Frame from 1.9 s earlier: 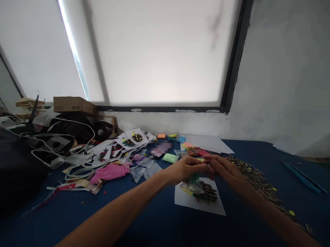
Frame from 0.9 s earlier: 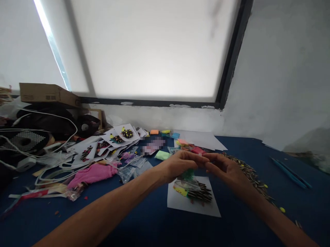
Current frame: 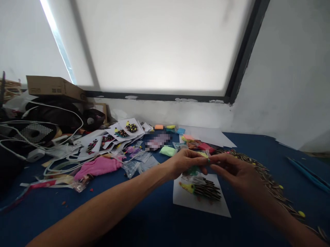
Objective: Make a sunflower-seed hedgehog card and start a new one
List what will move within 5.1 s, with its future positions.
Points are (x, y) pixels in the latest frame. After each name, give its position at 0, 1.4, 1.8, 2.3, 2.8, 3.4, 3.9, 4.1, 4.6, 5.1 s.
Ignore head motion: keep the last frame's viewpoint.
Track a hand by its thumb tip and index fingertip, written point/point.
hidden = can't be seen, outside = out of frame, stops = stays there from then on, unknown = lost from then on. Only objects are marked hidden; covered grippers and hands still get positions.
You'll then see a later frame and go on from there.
clear plastic bag of green clay: (194, 174) (175, 174) (174, 174) (174, 174) (174, 174) (174, 174) (175, 174) (177, 168) (188, 173) (198, 187)
left hand: (212, 159)/(211, 166) (190, 166)/(191, 170) (188, 167)/(190, 170) (188, 167)/(190, 169) (188, 167)/(190, 169) (188, 167)/(190, 169) (189, 165)/(191, 168) (196, 163)/(196, 168) (210, 164)/(211, 171) (214, 175)/(230, 174)
right hand: (210, 164)/(208, 162) (209, 174)/(209, 179) (212, 175)/(211, 181) (207, 176)/(208, 182) (203, 177)/(203, 182) (202, 177)/(201, 182) (203, 176)/(202, 181) (206, 172)/(206, 178) (216, 161)/(211, 157) (210, 164)/(203, 155)

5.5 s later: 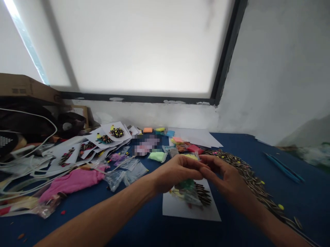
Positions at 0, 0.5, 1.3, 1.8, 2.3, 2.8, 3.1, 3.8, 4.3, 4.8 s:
clear plastic bag of green clay: (187, 189) (179, 177) (175, 175) (174, 179) (184, 167) (193, 178) (199, 160) (202, 159) (198, 164) (198, 167)
small green clay ball: hidden hidden (197, 174) (192, 183) stops
left hand: (204, 177)/(211, 173) (199, 166)/(198, 164) (192, 162)/(193, 167) (189, 165)/(190, 170) (188, 157)/(192, 158) (197, 164)/(201, 159) (198, 150)/(204, 149) (197, 163)/(203, 155) (198, 161)/(201, 161) (202, 165)/(200, 161)
right hand: (201, 165)/(197, 157) (206, 165)/(206, 170) (198, 175)/(199, 177) (193, 182)/(193, 182) (199, 170)/(196, 171) (203, 163)/(204, 172) (203, 164)/(204, 169) (208, 161)/(210, 164) (202, 168)/(201, 163) (201, 170)/(201, 168)

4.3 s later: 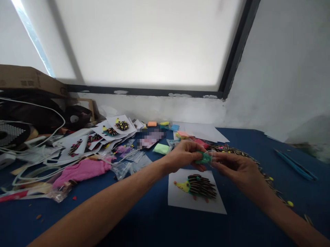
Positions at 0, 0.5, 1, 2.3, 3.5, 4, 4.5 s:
clear plastic bag of green clay: (206, 158) (205, 161) (205, 159) (195, 168) (197, 168) (196, 172) (198, 173)
left hand: (205, 156)/(209, 156) (209, 160)/(207, 155) (211, 159)/(207, 156) (215, 153)/(216, 162) (217, 155)/(214, 161) (218, 148)/(226, 165) (216, 146)/(225, 162)
right hand: (210, 162)/(208, 158) (208, 164)/(208, 163) (210, 163)/(209, 164) (216, 154)/(213, 153) (216, 155)/(214, 154) (211, 161)/(210, 152) (212, 158)/(213, 154)

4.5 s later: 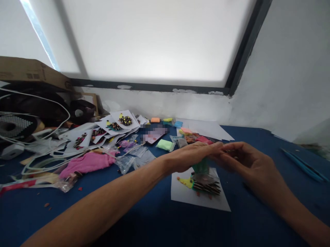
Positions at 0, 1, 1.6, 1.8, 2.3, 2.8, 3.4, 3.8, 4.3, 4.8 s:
clear plastic bag of green clay: (203, 170) (192, 162) (192, 164) (192, 165) (191, 165) (191, 165) (191, 170) stops
left hand: (223, 143)/(231, 160) (212, 150)/(212, 159) (212, 155)/(214, 162) (212, 155)/(214, 161) (212, 155)/(214, 162) (212, 156)/(215, 163) (213, 163)/(217, 167) stops
right hand: (218, 156)/(219, 152) (216, 174)/(214, 178) (212, 174)/(208, 180) (213, 173)/(207, 178) (216, 173)/(210, 179) (217, 175)/(208, 180) (218, 178)/(206, 180) (217, 178)/(205, 181) (216, 178)/(203, 180) (217, 176)/(209, 178)

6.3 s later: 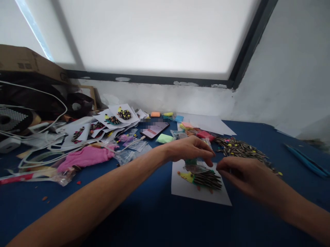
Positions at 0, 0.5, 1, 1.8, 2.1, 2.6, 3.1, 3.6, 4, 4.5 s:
clear plastic bag of green clay: (193, 163) (205, 153) (214, 153) (222, 153) (226, 150) (227, 155) (227, 157) (227, 160) (228, 156) (219, 152)
left hand: (216, 157)/(219, 161) (206, 152)/(218, 143) (214, 157)/(230, 145) (222, 147)/(222, 155) (227, 150)/(227, 151) (225, 154)/(224, 152) (233, 144)/(219, 155) (237, 153)/(224, 155) (234, 153)/(227, 158) (226, 150)/(220, 154)
right hand: (220, 171)/(216, 176) (216, 160)/(215, 168) (222, 154)/(222, 165) (228, 151)/(230, 155) (231, 147)/(237, 158) (229, 150)/(227, 155) (231, 154)/(233, 159) (229, 151)/(229, 158) (232, 147)/(231, 154) (229, 152)/(226, 152)

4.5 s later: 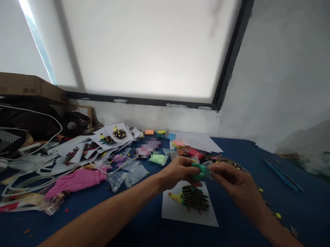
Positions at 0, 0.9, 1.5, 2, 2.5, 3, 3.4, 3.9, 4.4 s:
clear plastic bag of green clay: (202, 172) (199, 172) (199, 172) (194, 168) (189, 179) (185, 178) stops
small green clay ball: hidden hidden hidden (218, 166) (204, 171) hidden hidden hidden hidden
left hand: (207, 170)/(203, 174) (210, 175)/(204, 174) (206, 174)/(206, 167) (190, 166)/(196, 161) (209, 161)/(207, 180) (204, 173)/(206, 170) (207, 166)/(197, 174) (204, 165)/(203, 174) (204, 164)/(202, 177)
right hand: (209, 172)/(208, 171) (204, 176)/(203, 175) (204, 176)/(203, 178) (216, 167)/(216, 171) (212, 176)/(202, 170) (220, 174)/(216, 180) (213, 170)/(214, 189) (217, 165)/(216, 175) (214, 170)/(213, 168)

